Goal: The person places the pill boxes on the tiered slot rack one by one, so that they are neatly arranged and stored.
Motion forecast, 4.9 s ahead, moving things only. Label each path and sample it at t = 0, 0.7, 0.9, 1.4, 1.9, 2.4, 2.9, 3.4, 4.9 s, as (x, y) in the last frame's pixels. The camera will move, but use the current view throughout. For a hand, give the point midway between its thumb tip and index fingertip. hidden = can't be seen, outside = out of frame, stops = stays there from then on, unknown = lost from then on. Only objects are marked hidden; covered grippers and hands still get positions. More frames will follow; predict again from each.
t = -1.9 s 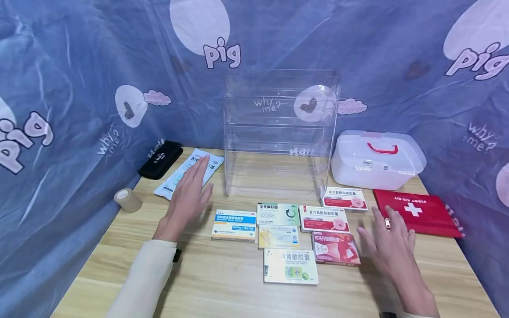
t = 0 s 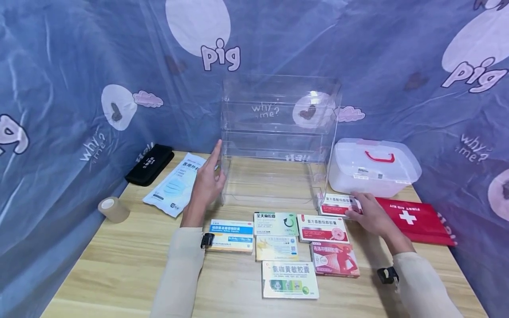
red and white pill box: (340, 205) (341, 204) (342, 205) (342, 206) (341, 206) (342, 206) (344, 206) (349, 198) (321, 81)
right hand: (355, 205) (357, 205) (360, 206) (362, 206) (361, 205) (360, 205) (363, 203) (378, 194) (352, 76)

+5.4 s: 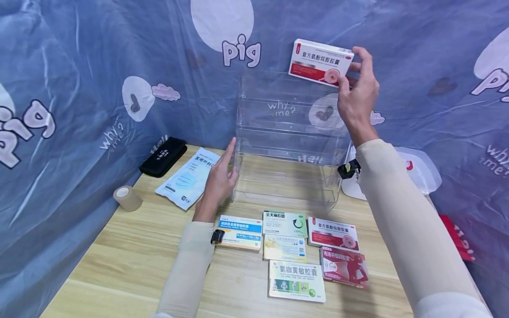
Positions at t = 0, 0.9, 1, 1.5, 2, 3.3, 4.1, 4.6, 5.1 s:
red and white pill box: (321, 64) (301, 70) (298, 74) (285, 83) (274, 82) stops
right hand: (353, 56) (332, 59) (328, 62) (317, 75) (305, 74) (303, 78) (315, 82) (339, 93) (371, 133)

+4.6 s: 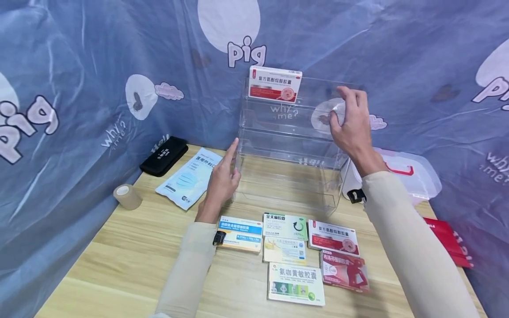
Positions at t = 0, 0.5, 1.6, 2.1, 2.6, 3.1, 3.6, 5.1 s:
red and white pill box: (333, 238) (333, 238) (333, 238) (333, 237) (334, 238) (335, 237) (336, 238) (347, 225)
right hand: (342, 98) (373, 138) (348, 232) (347, 242) (358, 243) (357, 244) (358, 246) (376, 229)

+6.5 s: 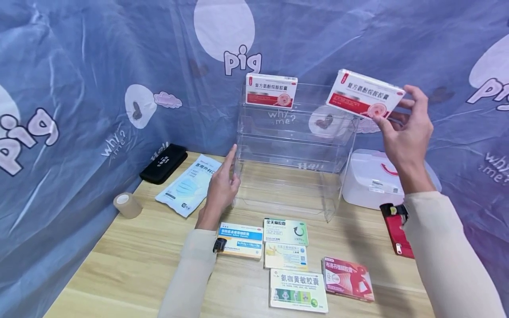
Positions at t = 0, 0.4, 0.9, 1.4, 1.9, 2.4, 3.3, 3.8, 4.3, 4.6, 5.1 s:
red and white pill box: (365, 95) (350, 82) (333, 86) (329, 89) (339, 75) (339, 77) (333, 78) (330, 88) (322, 96) stops
right hand: (397, 99) (381, 80) (366, 80) (359, 85) (370, 67) (371, 66) (365, 67) (362, 75) (359, 85) stops

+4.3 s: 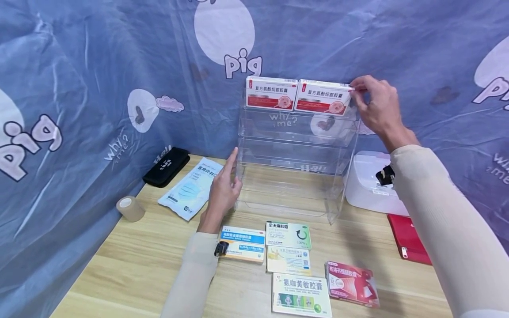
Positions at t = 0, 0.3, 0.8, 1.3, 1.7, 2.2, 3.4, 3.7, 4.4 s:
right hand: (360, 86) (360, 86) (360, 86) (372, 93) (372, 117) (346, 175) (316, 234) (311, 237) (312, 240)

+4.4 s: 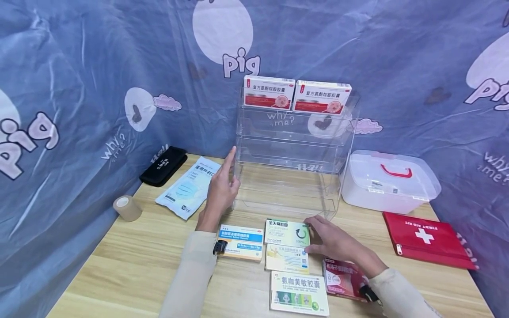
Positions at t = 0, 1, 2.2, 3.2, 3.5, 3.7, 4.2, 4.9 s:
green and white pill box: (287, 233) (289, 235) (310, 174) (303, 109) (290, 125) (287, 124) (267, 124) (263, 124)
right hand: (309, 239) (316, 235) (342, 176) (335, 109) (321, 121) (316, 122) (296, 119) (292, 121)

